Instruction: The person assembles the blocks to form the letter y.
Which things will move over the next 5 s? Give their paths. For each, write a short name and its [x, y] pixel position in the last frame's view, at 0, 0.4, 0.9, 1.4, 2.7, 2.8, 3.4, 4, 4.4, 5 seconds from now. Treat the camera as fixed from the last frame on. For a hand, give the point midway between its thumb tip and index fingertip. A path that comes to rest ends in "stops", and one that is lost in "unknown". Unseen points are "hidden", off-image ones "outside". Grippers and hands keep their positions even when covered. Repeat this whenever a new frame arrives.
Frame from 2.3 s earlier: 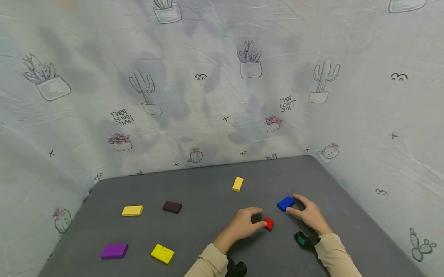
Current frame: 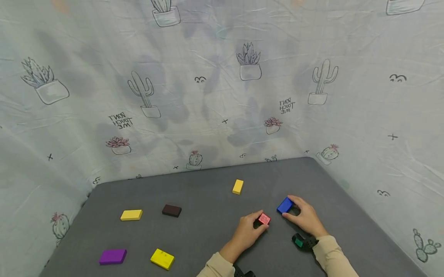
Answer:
small red block: [264, 219] [263, 219] [254, 215] [243, 214] [229, 212] stops
blue block: [285, 205] [283, 207] [277, 205] [259, 204] [233, 198] stops
left hand: [265, 221] [264, 220] [255, 216] [243, 215] [229, 213] stops
right hand: [284, 207] [283, 208] [275, 206] [259, 205] [233, 198] [233, 198] [232, 201] [232, 200] [234, 196] [232, 200]

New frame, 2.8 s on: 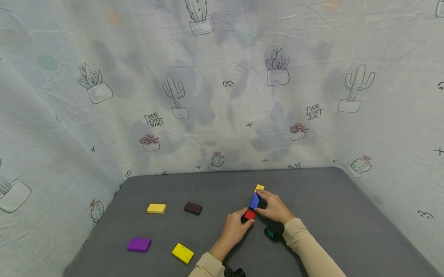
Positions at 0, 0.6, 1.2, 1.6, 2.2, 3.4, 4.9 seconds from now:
left hand: [249, 215] [249, 216] [250, 215] [250, 214] [251, 213] [209, 224] [182, 253]

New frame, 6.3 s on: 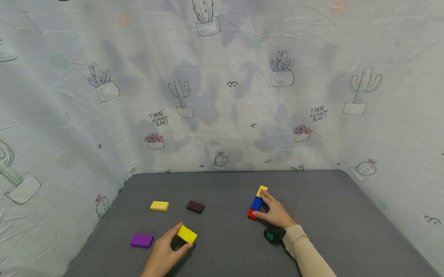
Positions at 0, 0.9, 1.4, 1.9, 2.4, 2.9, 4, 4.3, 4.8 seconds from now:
bright yellow block: [187, 235] [220, 206] [230, 203] [238, 205] [242, 208] stops
left hand: [186, 234] [218, 206] [227, 204] [236, 206] [239, 208] [240, 209] [233, 204] [228, 204] [217, 201]

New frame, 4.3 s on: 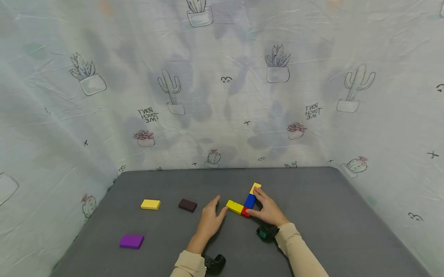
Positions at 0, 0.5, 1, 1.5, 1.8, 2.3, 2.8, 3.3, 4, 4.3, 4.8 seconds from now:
dark brown block: [187, 205] [187, 205] [187, 205] [187, 205] [188, 205] [188, 204] [189, 205] [190, 205] [193, 202] [196, 201] [203, 203]
left hand: [221, 203] [209, 200] [193, 199] [183, 202] [184, 203] [185, 204] [186, 206] [187, 206] [190, 204] [194, 202] [202, 203]

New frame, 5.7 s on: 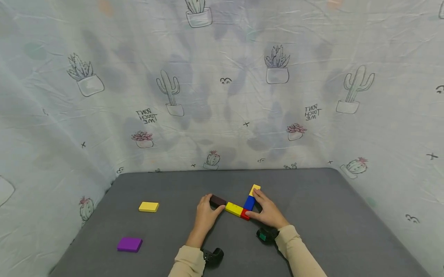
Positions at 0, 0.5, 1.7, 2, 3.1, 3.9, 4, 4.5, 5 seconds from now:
left hand: [216, 202] [218, 202] [212, 201] [201, 202] [146, 216] [125, 240] [126, 241] [128, 246] [128, 248]

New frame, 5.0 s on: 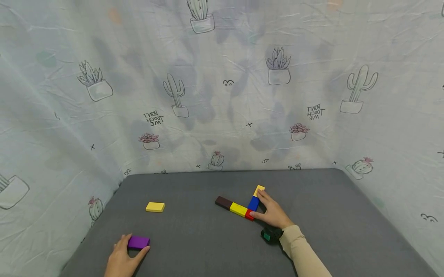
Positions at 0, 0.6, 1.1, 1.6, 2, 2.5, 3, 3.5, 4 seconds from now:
purple block: [139, 242] [143, 239] [157, 237] [181, 228] [211, 223] [237, 222] [243, 228] stops
left hand: [135, 245] [141, 242] [156, 238] [179, 229] [209, 224] [237, 224] [244, 231] stops

